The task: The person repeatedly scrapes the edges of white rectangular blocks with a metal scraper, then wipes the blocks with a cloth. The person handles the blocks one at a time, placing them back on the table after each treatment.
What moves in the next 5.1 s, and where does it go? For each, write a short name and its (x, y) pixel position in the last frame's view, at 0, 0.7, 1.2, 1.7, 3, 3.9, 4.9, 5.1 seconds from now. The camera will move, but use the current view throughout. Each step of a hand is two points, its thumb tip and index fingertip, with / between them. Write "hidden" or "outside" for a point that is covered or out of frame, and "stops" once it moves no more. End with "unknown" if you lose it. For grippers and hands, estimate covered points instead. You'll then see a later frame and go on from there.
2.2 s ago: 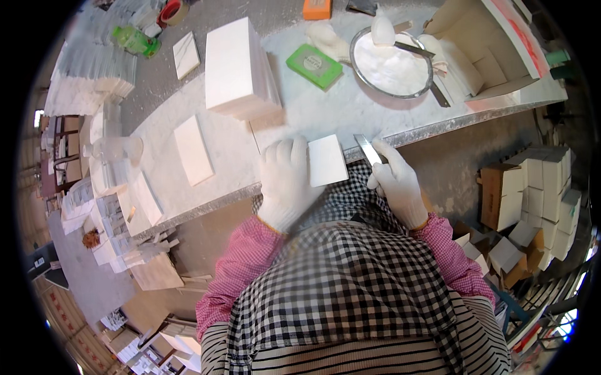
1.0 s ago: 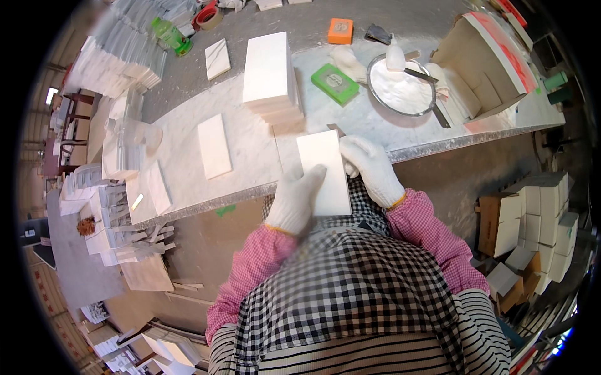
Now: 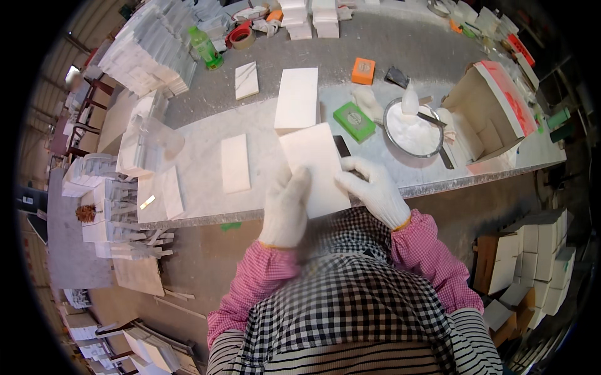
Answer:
white rectangular tile: (316, 170) (319, 125) (320, 125) (326, 124) (370, 138) (381, 141) (371, 138) (370, 135)
metal scraper blade: (344, 150) (419, 140) (421, 137) (422, 142) (421, 144) (412, 147) (418, 150) (420, 150)
left hand: (304, 168)/(310, 150) (301, 123)/(311, 121) (310, 126)/(316, 112) (319, 135)/(319, 114) (364, 142)/(366, 130) (375, 142)/(378, 132) (364, 142)/(367, 129) (364, 140)/(367, 128)
right hand: (340, 176)/(334, 175) (429, 151)/(429, 145) (431, 148)/(429, 140) (433, 149)/(430, 146) (432, 152)/(425, 150) (425, 158)/(422, 153) (429, 151)/(425, 151) (430, 153)/(427, 152)

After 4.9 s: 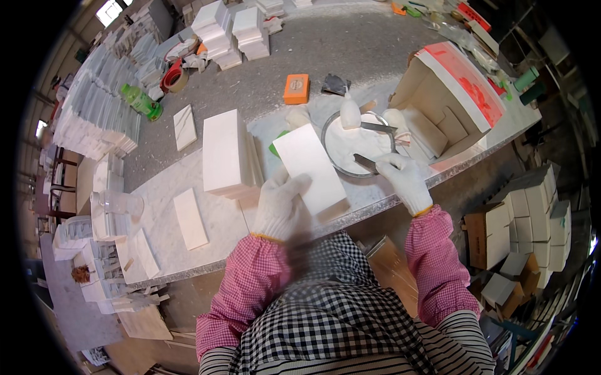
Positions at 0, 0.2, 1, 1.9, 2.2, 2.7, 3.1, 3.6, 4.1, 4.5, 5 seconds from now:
white rectangular tile: (310, 169) (308, 166) (316, 170) (318, 173) (317, 175) (310, 193) (305, 206) stops
metal scraper blade: (369, 164) (371, 164) (353, 172) (343, 173) (352, 168) (327, 200) (320, 210) (322, 209) (327, 203) (327, 197) (378, 158)
left hand: (303, 176)/(305, 159) (302, 174)/(305, 158) (312, 178)/(313, 160) (309, 177)/(312, 162) (307, 178)/(313, 165) (293, 190)/(306, 185) (291, 202)/(303, 198) stops
right hand: (380, 164)/(377, 163) (383, 165)/(381, 163) (371, 178)/(366, 175) (364, 181)/(362, 174) (369, 182)/(365, 176) (347, 211)/(338, 195) (339, 223)/(324, 210) (339, 221)/(328, 208) (342, 220)/(329, 204) (344, 207)/(338, 193) (386, 163)/(388, 147)

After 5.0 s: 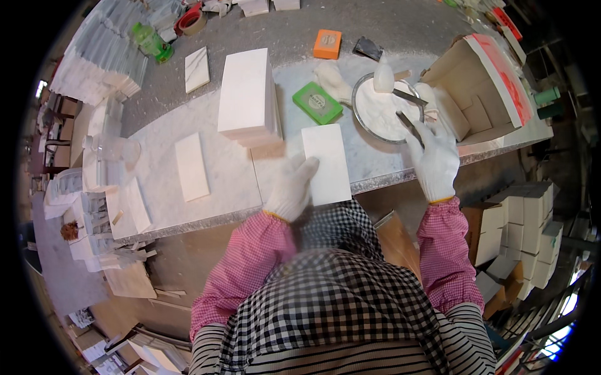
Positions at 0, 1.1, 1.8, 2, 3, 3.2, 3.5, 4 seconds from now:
small white squeeze bottle: (383, 76) (392, 114) (369, 179) (367, 178) (367, 178) (367, 178) (367, 178) (355, 178)
right hand: (415, 135)/(420, 120) (389, 129)/(393, 119) (371, 181)/(374, 178) (369, 181)/(372, 178) (369, 181)/(373, 180) (369, 181)/(373, 180) (370, 181)/(371, 178) (360, 185)/(363, 184)

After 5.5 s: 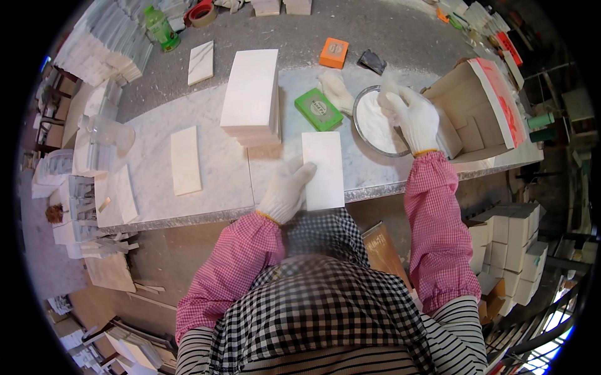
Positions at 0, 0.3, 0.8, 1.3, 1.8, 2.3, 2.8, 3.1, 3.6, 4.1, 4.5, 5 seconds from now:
white rectangular tile: (323, 170) (324, 170) (346, 127) (358, 105) (312, 164) (311, 158) stops
metal scraper blade: hidden hidden (406, 140) (403, 139) (371, 160) (343, 155) (391, 138) (401, 142) stops
thin brownish blade: (399, 90) (399, 90) (399, 90) (399, 90) (399, 90) (399, 90) (399, 90) (399, 90) (402, 90) (407, 99) (369, 162) (337, 153)
left hand: (312, 166)/(320, 159) (313, 166)/(321, 158) (339, 119)/(341, 118) (355, 94)/(354, 97) (300, 155)/(306, 155) (297, 148)/(303, 152) (301, 149)/(308, 150) stops
right hand: (392, 96)/(395, 92) (398, 103)/(404, 95) (402, 146)/(414, 140) (402, 147)/(407, 144) (376, 175)/(379, 157) (356, 164)/(355, 153) (400, 148)/(401, 143) (411, 135)/(413, 128) (408, 95)/(407, 83) (416, 106)/(415, 101) (373, 169)/(370, 170) (344, 168)/(341, 164)

